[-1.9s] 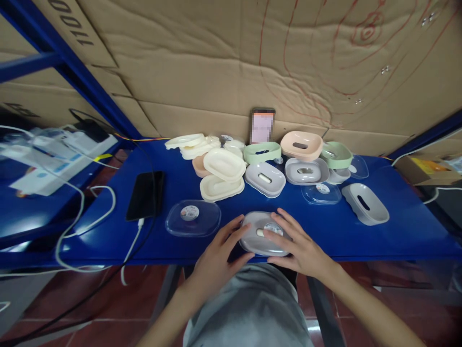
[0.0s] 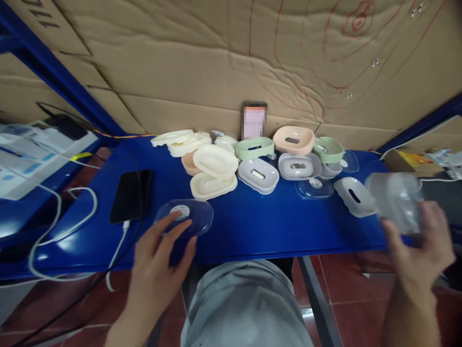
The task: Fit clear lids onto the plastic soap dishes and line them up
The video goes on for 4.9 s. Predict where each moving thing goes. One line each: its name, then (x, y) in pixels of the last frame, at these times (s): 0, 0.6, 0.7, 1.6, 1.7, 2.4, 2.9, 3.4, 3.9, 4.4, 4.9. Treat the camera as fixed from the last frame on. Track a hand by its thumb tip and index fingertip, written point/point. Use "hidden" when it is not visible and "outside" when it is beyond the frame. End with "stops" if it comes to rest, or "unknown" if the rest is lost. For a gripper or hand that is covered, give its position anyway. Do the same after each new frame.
clear plastic lid: (185, 217) (225, 220) (226, 215) (209, 220) (204, 220) (204, 220) (204, 220) (204, 220) (204, 220) (207, 219) (264, 217)
gray soap dish: (355, 197) (355, 197) (358, 196) (268, 216) (268, 216) (254, 233) (219, 207) (172, 192) (167, 188) (168, 192) (168, 192)
gray soap dish: (258, 175) (258, 175) (258, 175) (257, 175) (258, 174) (276, 192) (309, 214) (305, 211) (257, 193) (266, 218) (260, 221)
cream soap dish tray: hidden hidden hidden hidden hidden (261, 199) (261, 199) (261, 199) (261, 199) (262, 232) hidden
left hand: (192, 239)/(193, 224) (218, 238)/(227, 223) (220, 236)/(228, 220) (236, 243)/(245, 232) (254, 248)/(262, 231) (250, 252)/(252, 249) (213, 226)/(216, 222) (169, 206)/(164, 198) (171, 204)/(167, 197) (202, 245)/(209, 224) (255, 237)/(262, 221)
right hand: (378, 224)/(422, 205) (373, 209)/(382, 194) (355, 211)/(362, 196) (261, 195)/(256, 182) (255, 188)/(255, 175) (291, 204)/(282, 195) (316, 237)/(310, 225) (312, 232)/(307, 221) (256, 214)/(252, 199) (275, 242)/(263, 228) (268, 240)/(269, 210)

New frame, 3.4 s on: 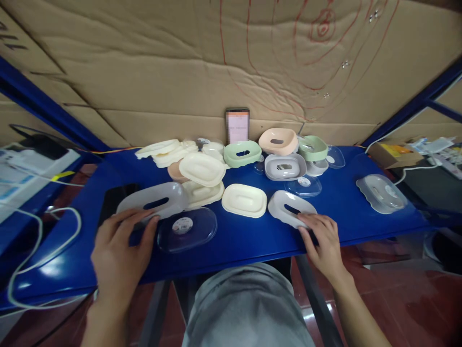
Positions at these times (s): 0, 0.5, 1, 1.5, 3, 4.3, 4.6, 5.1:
clear plastic lid: (187, 230) (187, 230) (189, 228) (247, 220) (303, 226) (356, 200) stops
gray soap dish: (292, 209) (244, 196) (255, 220) (247, 224) (301, 230) (355, 203) stops
cream soap dish tray: (244, 200) (244, 200) (249, 235) hidden hidden hidden hidden hidden
gray soap dish: (285, 167) (285, 167) (285, 167) (285, 167) (285, 167) (285, 167) (281, 228) (236, 236)
cream soap dish tray: (203, 195) (203, 195) (203, 195) (203, 195) (203, 195) (223, 219) (229, 225) hidden
left hand: (155, 217)/(148, 210) (157, 215)/(153, 209) (193, 254)/(197, 232) (244, 241)/(250, 224) (231, 241)/(231, 217) (221, 239)/(233, 228) (222, 249)/(225, 236) (223, 254)/(220, 228)
right hand: (302, 229)/(295, 219) (245, 217)/(240, 202) (266, 242)/(253, 231) (260, 242)/(257, 212) (306, 249)/(315, 228) (276, 205)/(272, 196) (279, 242)/(272, 216) (238, 261)/(227, 243)

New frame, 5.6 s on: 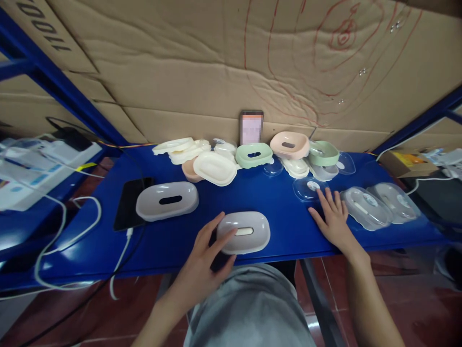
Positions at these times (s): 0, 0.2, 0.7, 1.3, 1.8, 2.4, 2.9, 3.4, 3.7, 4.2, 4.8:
gray soap dish: (167, 200) (167, 200) (167, 200) (167, 200) (191, 209) (239, 227) (238, 229) (233, 225) (225, 226) (248, 212) (234, 219)
gray soap dish: (243, 232) (245, 232) (248, 235) (255, 234) (328, 204) stops
clear plastic lid: (311, 190) (296, 208) (248, 230) (255, 230) (329, 200) (332, 202) stops
cream soap dish tray: (215, 168) (215, 168) (215, 168) (215, 168) (215, 168) (215, 168) (215, 168) (226, 180) (260, 202) (253, 227) hidden
left hand: (229, 251)/(238, 230) (230, 250)/(235, 226) (232, 252)/(227, 218) (233, 252)/(228, 220) (206, 228)/(212, 214) (227, 244)/(236, 229) (232, 246)/(237, 237) (228, 243)/(232, 235) (217, 245)/(222, 240) (243, 229)/(247, 222) (226, 239)/(231, 231)
right hand: (313, 208)/(317, 190) (300, 222)/(300, 203) (253, 255)/(246, 231) (264, 250)/(257, 229) (327, 216)/(334, 197) (266, 179)/(254, 164) (252, 180)/(247, 173) (240, 196)/(235, 189) (276, 222)/(267, 214) (267, 233)/(260, 216) (263, 183)/(260, 171)

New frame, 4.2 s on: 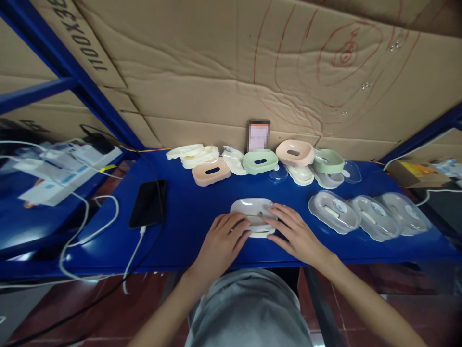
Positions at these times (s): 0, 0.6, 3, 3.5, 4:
gray soap dish: (253, 215) (240, 221) (370, 176) (373, 178) (373, 178)
clear plastic lid: (278, 173) (276, 173) (370, 173) (374, 175) (374, 175)
pink soap dish: (212, 172) (212, 172) (212, 172) (229, 190) (231, 203)
cream soap dish tray: (234, 162) (234, 162) (234, 162) (234, 162) (244, 178)
left hand: (248, 232)/(251, 225) (231, 241)/(236, 234) (231, 234)/(237, 223) (233, 196)/(230, 195) (237, 203)/(236, 177)
right hand: (270, 238)/(264, 221) (267, 189)/(265, 177) (365, 166)/(381, 161) (254, 197)/(248, 184) (254, 197)/(248, 183)

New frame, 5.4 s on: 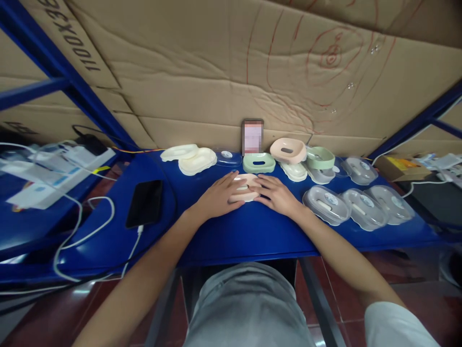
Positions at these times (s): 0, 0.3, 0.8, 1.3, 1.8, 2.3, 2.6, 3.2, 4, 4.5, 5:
pink soap dish: (245, 188) (242, 189) (243, 190) (243, 190) (247, 192) (317, 187) (373, 170) (338, 169) (337, 161) stops
clear plastic lid: (227, 158) (227, 158) (233, 169) (244, 185) (248, 188) (320, 182) (376, 166) (340, 165) (339, 158) stops
green soap dish: (258, 163) (258, 163) (258, 163) (258, 163) (258, 163) (258, 163) (258, 163) (258, 163) (247, 164) (242, 183) (242, 183)
left hand: (243, 201)/(248, 184) (233, 178)/(239, 166) (228, 179)/(229, 166) (238, 201)/(242, 188) (239, 202)/(243, 189) (242, 204)/(245, 182) (242, 205)/(247, 197) (241, 206)/(244, 205) (245, 175)/(241, 162) (251, 158)/(242, 138) unknown
right hand: (256, 199)/(249, 190) (255, 198)/(248, 193) (253, 201)/(250, 177) (254, 199)/(245, 184) (251, 207)/(246, 181) (318, 205)/(327, 176) (364, 179)/(390, 162) (330, 171)/(344, 161) (331, 163)/(345, 160) (292, 157)/(288, 145) (268, 187)/(265, 176)

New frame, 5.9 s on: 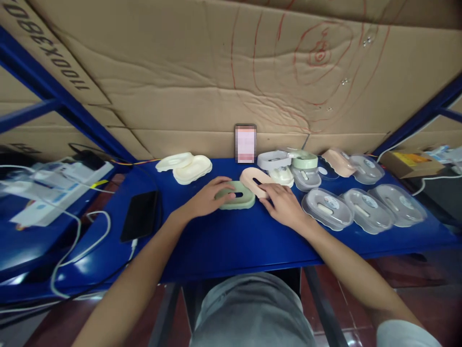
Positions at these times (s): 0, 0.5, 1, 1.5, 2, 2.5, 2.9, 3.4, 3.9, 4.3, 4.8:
green soap dish: (235, 195) (233, 199) (258, 187) (238, 201) (233, 203) (235, 208) stops
pink soap dish: (258, 182) (237, 177) stops
cream soap dish tray: (193, 168) (196, 171) (225, 197) (231, 210) (232, 215) (235, 221) (238, 220) (240, 223) (240, 222) stops
clear plastic lid: (295, 153) (295, 153) (295, 153) (295, 153) (295, 153) (290, 154) (261, 178) (241, 204) (237, 205) stops
gray soap dish: (274, 159) (274, 159) (274, 159) (274, 159) (274, 159) (274, 159) (261, 186) (269, 191) stops
left hand: (235, 192)/(235, 187) (201, 181)/(202, 177) (222, 207)/(220, 203) (232, 217)/(237, 187) (228, 219)/(234, 187) (230, 223)/(237, 191) (233, 224)/(236, 181) (233, 227)/(239, 185) (234, 228)/(243, 188) stops
right hand: (262, 198)/(257, 188) (247, 217)/(237, 208) (262, 190)/(260, 189) (243, 217)/(237, 209) (248, 212)/(235, 207) (293, 159)/(294, 151) (273, 188)/(266, 183) (248, 217)/(239, 197) (240, 224)/(234, 198) (239, 225)/(235, 198) (252, 211)/(244, 184)

